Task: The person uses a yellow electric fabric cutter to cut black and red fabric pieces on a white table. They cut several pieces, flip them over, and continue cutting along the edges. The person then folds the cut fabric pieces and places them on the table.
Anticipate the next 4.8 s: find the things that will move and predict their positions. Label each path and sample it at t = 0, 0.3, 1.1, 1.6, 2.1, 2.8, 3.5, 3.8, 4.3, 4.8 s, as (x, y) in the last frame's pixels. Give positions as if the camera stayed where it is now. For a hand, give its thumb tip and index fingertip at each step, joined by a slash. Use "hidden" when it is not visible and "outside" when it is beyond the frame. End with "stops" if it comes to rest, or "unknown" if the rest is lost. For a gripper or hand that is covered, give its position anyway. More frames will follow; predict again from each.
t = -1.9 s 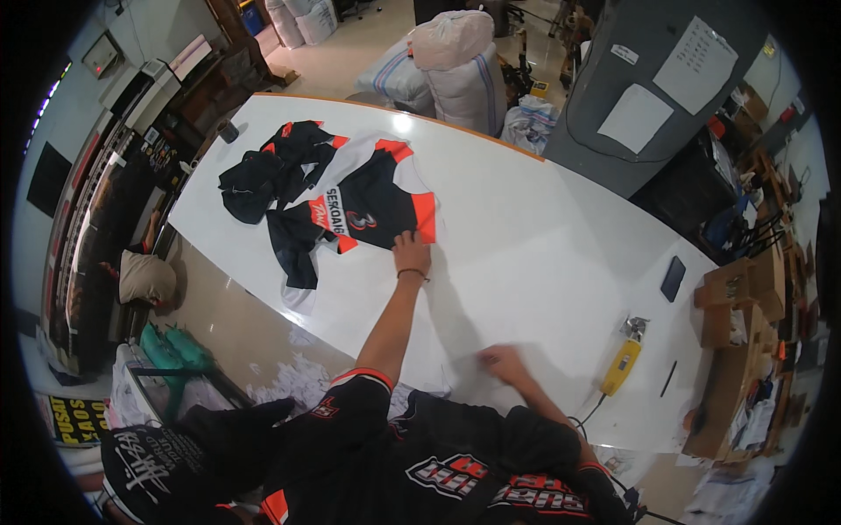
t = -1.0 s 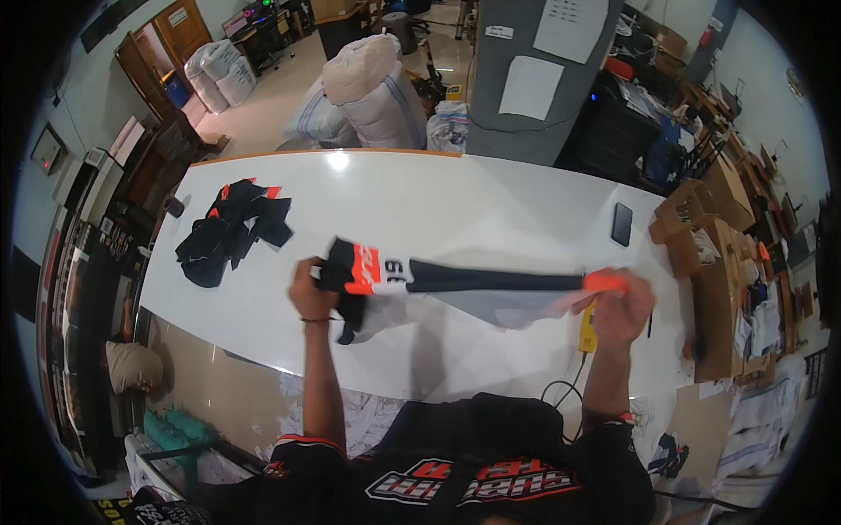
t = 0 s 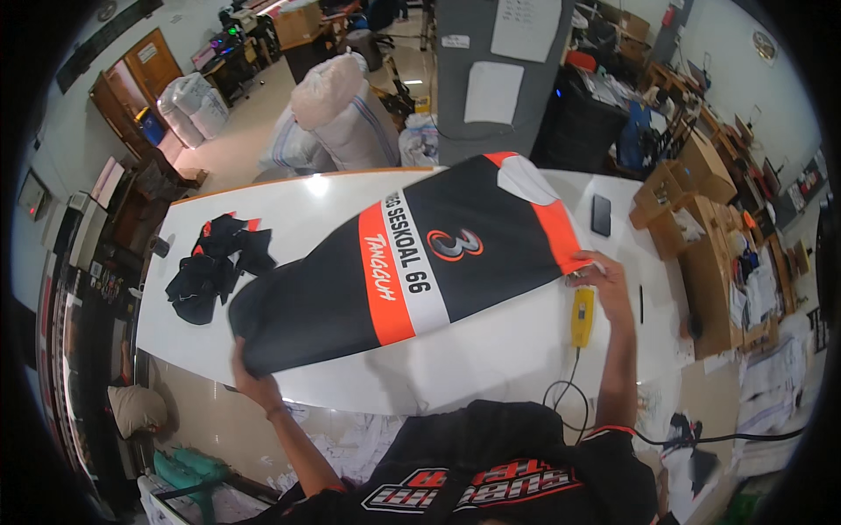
black and red printed jersey panel: (407, 269) (402, 282) (403, 302) (403, 297) (403, 297) (403, 297) (400, 308) stops
yellow electric fabric cutter: (582, 312) (582, 312) (573, 340) (557, 359) (551, 342) (543, 313) (537, 286) (550, 302) (541, 290) (548, 289)
left hand: (253, 364)/(240, 340) (319, 401)/(323, 381) (413, 361)/(393, 333) (430, 342)/(413, 313) (435, 343)/(417, 313) (435, 345)/(419, 315) (433, 368)/(407, 337) (420, 374)/(389, 343) (470, 346)/(440, 317) (475, 359)/(442, 325)
right hand: (589, 271)/(576, 257) (558, 303)/(557, 284) (573, 332)/(572, 338) (550, 385)/(573, 353) (549, 370)/(567, 335) (545, 340)/(558, 306) (539, 312)/(548, 278) (559, 329)/(558, 293) (553, 315)/(548, 278) (566, 309)/(559, 284)

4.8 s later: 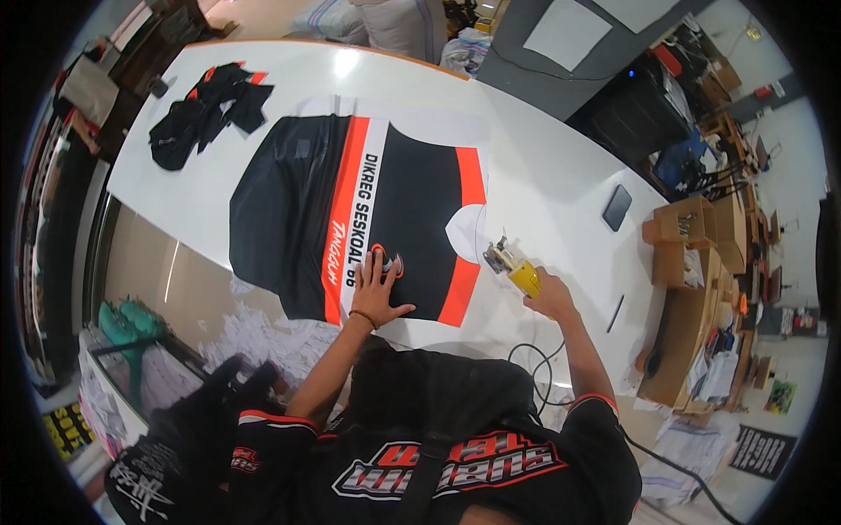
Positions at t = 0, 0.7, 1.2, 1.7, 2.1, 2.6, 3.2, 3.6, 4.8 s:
black and red printed jersey panel: (357, 217) (357, 225) (357, 225) (357, 223) (354, 223) (357, 215) (350, 210) (348, 206) (347, 203)
yellow electric fabric cutter: (519, 272) (512, 262) (498, 259) (486, 254) (477, 245) (476, 243) (483, 268) (465, 275) (479, 250)
left hand: (412, 307)/(392, 258) (357, 366)/(351, 362) (357, 388)/(350, 385) (359, 330)/(352, 325) (438, 309)/(432, 301) (447, 318)/(445, 306) (380, 270)/(376, 268) stops
right hand: (529, 299)/(535, 269) (528, 283)/(527, 259) (514, 282)/(515, 255) (495, 282)/(505, 251) (481, 272)/(495, 246) (477, 268)/(493, 249) (479, 297)/(498, 279) (452, 292)/(476, 291) (463, 258)/(483, 268)

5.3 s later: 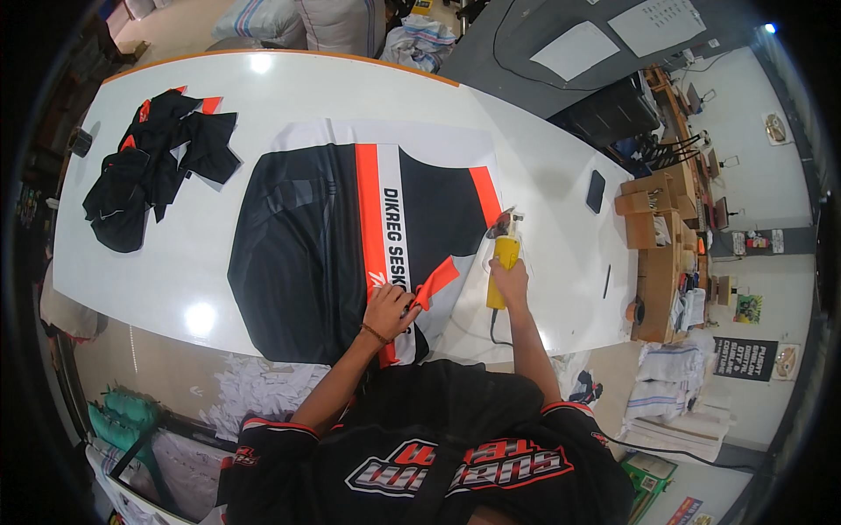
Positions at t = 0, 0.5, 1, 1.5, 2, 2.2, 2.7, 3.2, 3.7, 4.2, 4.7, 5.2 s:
black and red printed jersey panel: (361, 243) (365, 243) (361, 250) (368, 247) (369, 246) (369, 246) (369, 246) (369, 246) (369, 246) (364, 252) (349, 249) (493, 320)
yellow electric fabric cutter: (505, 251) (519, 251) (539, 279) (519, 278) (519, 260) (520, 248) (514, 208) (570, 261) (587, 293) (595, 274) (602, 287) (602, 287)
left hand: (419, 309)/(413, 299) (416, 305)/(402, 279) (376, 315)/(348, 269) (412, 300)/(394, 264) (412, 300)/(394, 264) (413, 299)/(396, 264) (413, 300)/(395, 265) (440, 285)/(424, 253) (515, 295)/(523, 281) (403, 364)/(381, 355) (445, 284)/(433, 278) (477, 349)/(485, 331)
right hand: (494, 261)/(508, 266) (507, 250)/(511, 255) (523, 288)/(528, 287) (506, 294)/(520, 286) (504, 276)/(519, 267) (505, 265)/(520, 254) (497, 221)/(511, 213) (558, 270)/(555, 269) (579, 299)/(575, 298) (589, 276)/(599, 274) (506, 280)/(513, 252) (571, 299)/(567, 289)

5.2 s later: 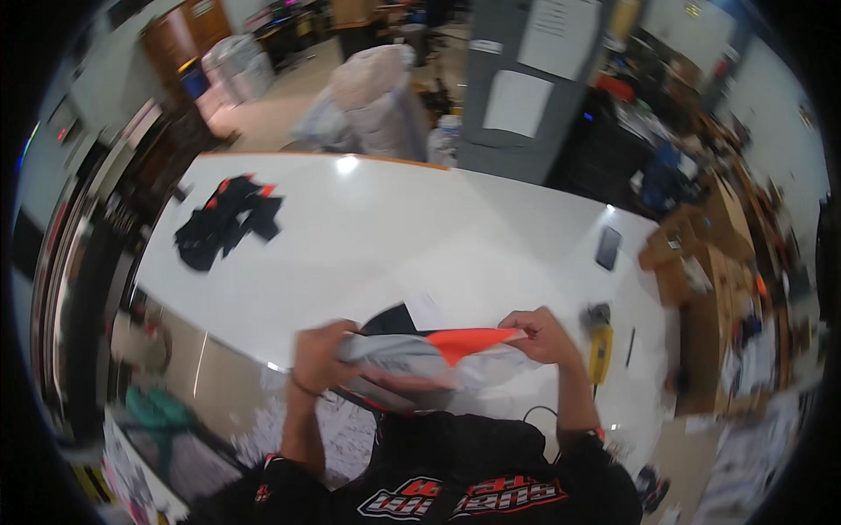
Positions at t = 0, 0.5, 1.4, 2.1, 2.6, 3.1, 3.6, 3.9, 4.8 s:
black and red printed jersey panel: (420, 357) (422, 259) (425, 252) (425, 252) (422, 265) (408, 276) (400, 287) (406, 293) (406, 293)
yellow electric fabric cutter: (599, 348) (599, 348) (599, 348) (593, 349) (511, 390) (495, 407) (480, 429) (457, 453) (466, 437)
left hand: (360, 355)/(357, 333) (345, 152)/(347, 148) (326, 267)/(328, 263) (375, 312)/(351, 282) (367, 333)/(342, 300) (359, 358)/(333, 325) (325, 354)/(317, 333) (332, 348)/(319, 320) unknown
right hand: (508, 343)/(502, 333) (562, 195)/(548, 180) (511, 368)/(510, 352) (586, 354)/(587, 358) (497, 403)/(517, 401) (484, 422)/(501, 414) (471, 450)/(491, 444) (449, 473)/(471, 467) (460, 457)/(483, 453)

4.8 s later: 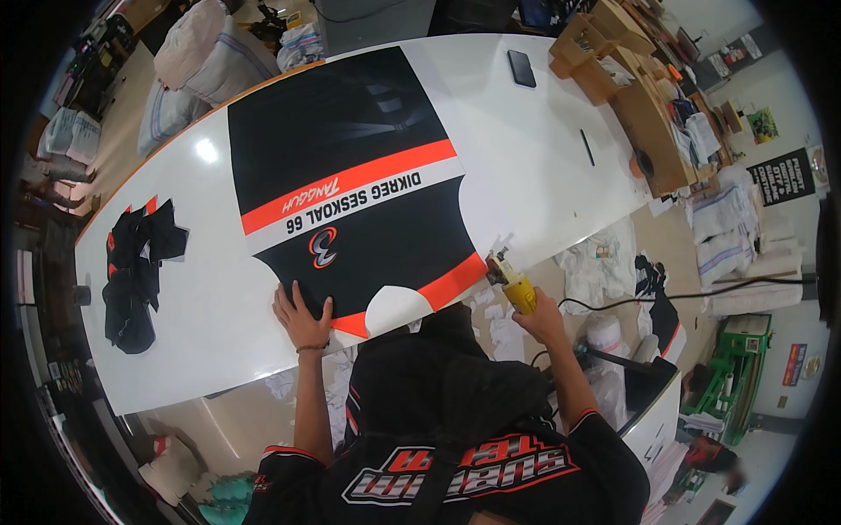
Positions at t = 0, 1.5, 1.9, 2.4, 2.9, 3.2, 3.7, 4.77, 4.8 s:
black and red printed jersey panel: (355, 199) (355, 199) (355, 199) (347, 215) (339, 223) stops
yellow electric fabric cutter: (515, 289) (476, 213) (478, 192) (485, 227) (478, 264) (476, 245) (464, 208) (422, 88) (420, 86)
right hand: (516, 314)/(530, 297) (478, 236)/(499, 229) (475, 211)/(501, 208) (485, 251)/(507, 240) (481, 288)/(503, 274) (478, 273)/(500, 257) (472, 239)/(492, 223) (434, 124)/(453, 112) (433, 122)/(452, 110)

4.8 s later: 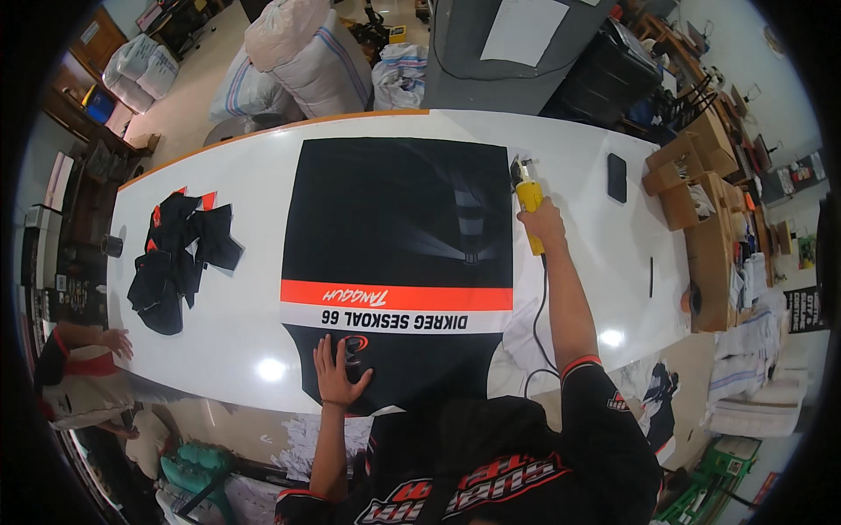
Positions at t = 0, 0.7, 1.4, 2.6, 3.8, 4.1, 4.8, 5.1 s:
black and red printed jersey panel: (397, 280) (397, 280) (398, 273) (181, 340) hidden hidden hidden hidden
yellow electric fabric cutter: (528, 194) (537, 194) (569, 347) (591, 310) (645, 315) stops
left hand: (369, 371)/(341, 340) (370, 364)/(342, 336) (369, 335)/(335, 312) (344, 305)/(319, 284) (672, 503)/(678, 492) unknown
right hand: (522, 215)/(543, 205) (526, 206)/(540, 198) (568, 347)/(564, 350) (586, 299)/(581, 307) (544, 374)/(545, 359) (522, 425)/(523, 410) (494, 448)/(504, 440) (478, 451)/(486, 445)

